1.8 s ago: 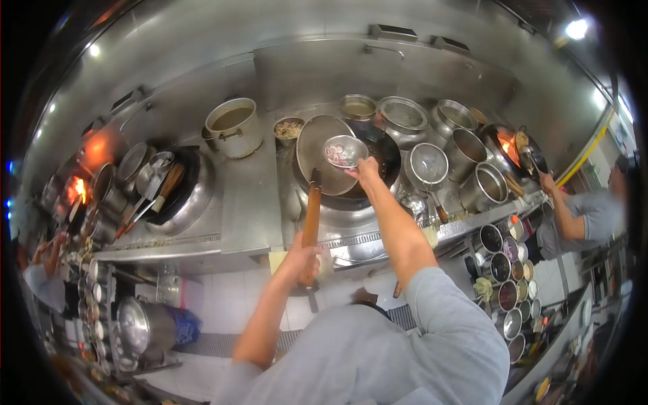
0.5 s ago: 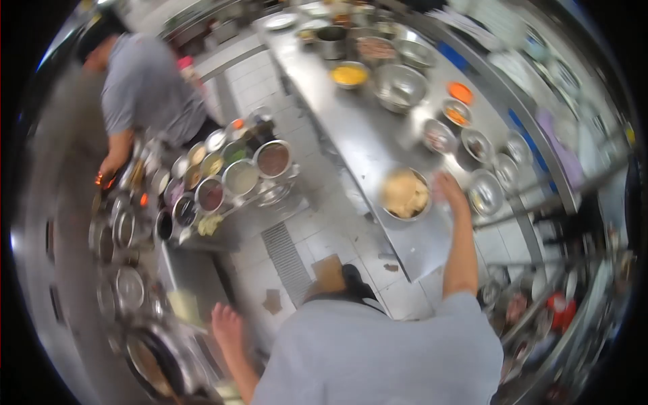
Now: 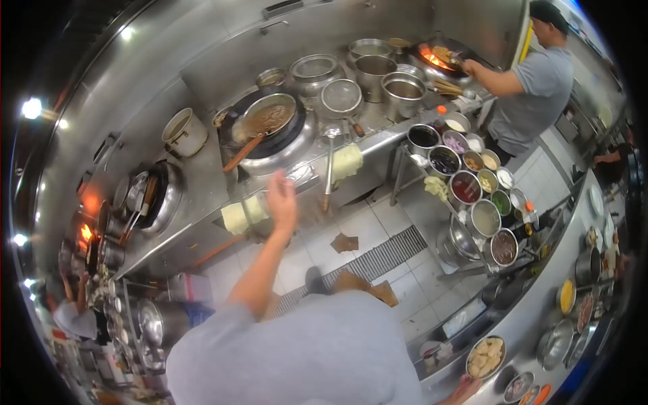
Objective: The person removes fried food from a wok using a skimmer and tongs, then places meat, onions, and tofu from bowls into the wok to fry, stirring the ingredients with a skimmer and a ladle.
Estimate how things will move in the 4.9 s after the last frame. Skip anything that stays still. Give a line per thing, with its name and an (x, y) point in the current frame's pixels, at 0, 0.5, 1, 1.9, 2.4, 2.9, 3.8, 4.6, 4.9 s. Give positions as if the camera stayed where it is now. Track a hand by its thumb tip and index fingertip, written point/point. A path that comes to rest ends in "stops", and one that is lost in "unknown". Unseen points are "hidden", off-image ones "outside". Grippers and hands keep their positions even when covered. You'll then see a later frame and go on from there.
large wire skimmer with wooden handle: (259, 132) (248, 123) (222, 91) (222, 139) (222, 138) (226, 144) stops
steel tofu bowl: (486, 357) (427, 243) (341, 188) (269, 98) (245, 81) (301, 108) (345, 166) (399, 222) (497, 351)
left hand: (291, 181)/(285, 171) (236, 137)/(243, 138) (206, 138)/(204, 120) (200, 188)/(202, 170) (200, 189)/(202, 174) (195, 198)/(191, 184) (188, 196)/(182, 187) (241, 242)/(238, 236) (296, 253)/(297, 249)
right hand: (480, 371)/(481, 367) (434, 268)/(437, 263) (361, 204)/(361, 202) (281, 90)/(283, 90) (248, 74)/(246, 71) (325, 99)/(329, 99) (372, 175)/(375, 176) (422, 240)/(424, 245) (486, 367)/(483, 372)

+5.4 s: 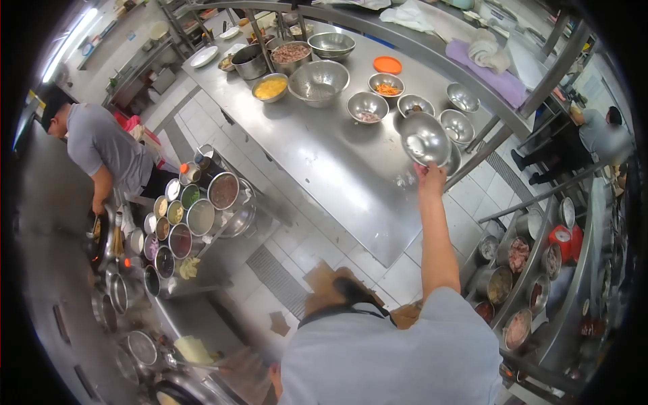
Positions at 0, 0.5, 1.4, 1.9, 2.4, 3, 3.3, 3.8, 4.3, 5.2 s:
steel tofu bowl: (425, 140) (429, 166) hidden hidden hidden hidden hidden hidden hidden hidden
small fine-mesh strainer: (143, 348) (143, 348) (143, 348) (143, 348) (143, 349) (107, 326) (95, 319) (106, 311) stops
long steel ladle: (193, 364) (193, 364) (193, 364) (193, 364) (193, 364) (193, 364) (193, 364) (193, 364) (193, 364) (133, 374)
left hand: (279, 359)/(276, 356) (292, 374)/(288, 371) outside outside/(313, 400) outside (308, 397)/(310, 396) (305, 399)/(307, 396) (322, 396)/(321, 397) outside outside
right hand: (427, 158)/(428, 161) (302, 245)/(293, 231) (289, 299)/(285, 298) (229, 344)/(227, 340) (159, 351)/(162, 352) (112, 336)/(104, 334) (116, 328)/(116, 326) (143, 330)/(137, 322) (168, 350)/(166, 343) (148, 374)/(152, 374)

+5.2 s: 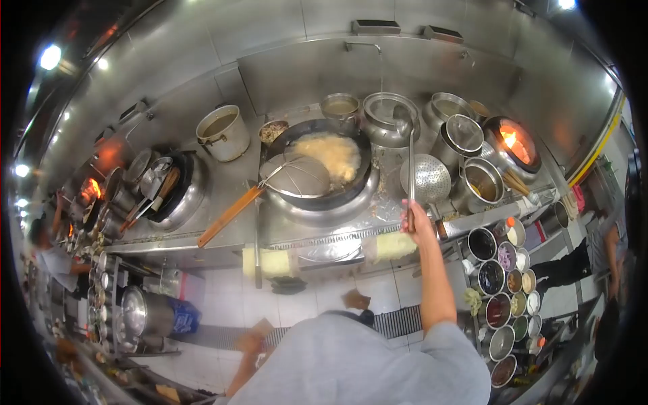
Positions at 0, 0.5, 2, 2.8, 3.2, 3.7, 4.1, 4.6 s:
long steel ladle: (411, 162) (402, 130) (391, 170) (398, 124) (401, 154) (339, 230) (291, 248) (362, 234)
left hand: (261, 333)/(261, 330) (283, 358)/(282, 357) (262, 343)/(262, 340) (271, 340)/(266, 336) (245, 287)/(254, 286) (252, 277)/(261, 278) (246, 277)/(256, 279) (227, 336)/(228, 338)
right hand: (409, 201)/(404, 202) (398, 134)/(398, 137) (393, 196)/(396, 193) (402, 127)/(403, 129) (409, 164)/(410, 168) (358, 260)/(352, 260) (310, 282)/(306, 281) (347, 272)/(359, 264)

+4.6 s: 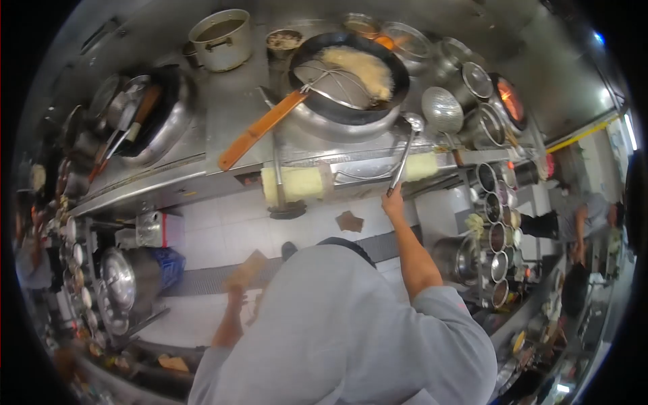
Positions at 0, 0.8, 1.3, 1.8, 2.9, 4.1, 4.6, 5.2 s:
long metal wok spatula: (275, 152) (275, 152) (275, 152) (275, 152) (186, 133) (199, 32) (208, 39) (208, 39)
left hand: (241, 280)/(241, 283) (263, 337)/(258, 335) (256, 327)/(255, 325) (234, 340)/(233, 336) (175, 288)/(174, 283) (161, 283)/(159, 281) (154, 257)/(155, 255) (162, 233)/(166, 232)
right hand: (389, 190)/(399, 182) (352, 212)/(351, 220) (360, 214)/(360, 216) (300, 205)/(305, 192) (172, 162)/(180, 157) (190, 48)/(197, 44) (179, 92)/(195, 87) (285, 322)/(288, 322)

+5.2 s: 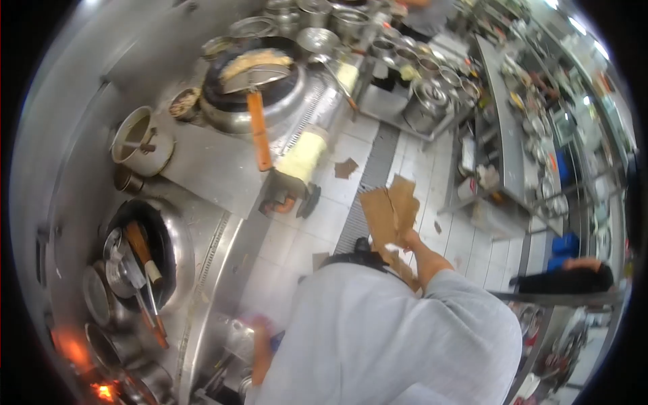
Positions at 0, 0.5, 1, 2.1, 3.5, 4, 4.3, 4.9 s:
large wire skimmer with wooden handle: (254, 91) (254, 91) (254, 91) (254, 91) (245, 78) (247, 82) (252, 80) (246, 75)
long metal wok spatula: (137, 145) (137, 145) (137, 145) (210, 53) (302, 48) (280, 65) (290, 50) (295, 49)
large torn cardboard sheet: (390, 213) (400, 200) (400, 200) hidden hidden hidden hidden hidden
left hand: (261, 314)/(261, 311) (315, 262)/(310, 255) (180, 175)/(179, 177) (268, 46)/(281, 54) (250, 113)/(226, 104) (259, 127)/(239, 113) (267, 121)/(247, 109) (256, 113)/(233, 98)
right hand: (403, 243)/(405, 242) (422, 246)/(418, 241) (414, 195)/(414, 194) (268, 26)/(257, 41) (339, 30)/(329, 29) (317, 59)/(308, 53) (324, 42)/(314, 34) (332, 41)/(324, 36)

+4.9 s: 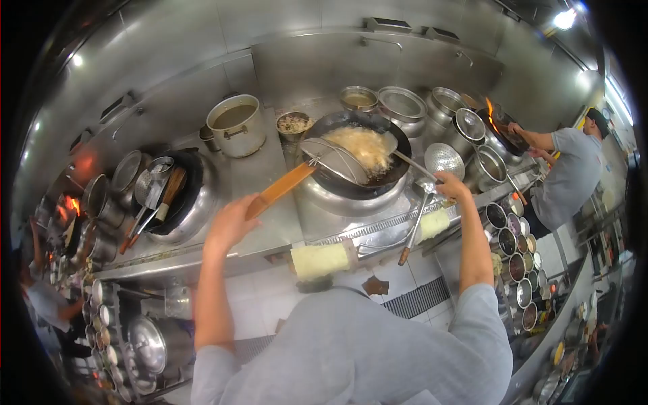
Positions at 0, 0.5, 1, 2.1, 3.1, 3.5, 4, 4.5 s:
long metal wok spatula: (410, 161) (386, 171) (399, 145) (421, 168) (389, 156) (412, 153) (382, 168) (389, 154)
left hand: (258, 221)/(255, 191) (266, 226)/(261, 199) (283, 232)/(278, 206) (262, 216)/(262, 189) (288, 238)/(284, 214) (270, 231)/(267, 205) (264, 223)/(263, 201) (274, 233)/(273, 213)
right hand: (436, 186)/(433, 174) (404, 195)/(402, 181) (425, 180)/(423, 161) (450, 187)/(444, 173) (420, 187)/(415, 171) (438, 180)/(433, 164) (399, 190)/(397, 176) (418, 189)/(416, 169)

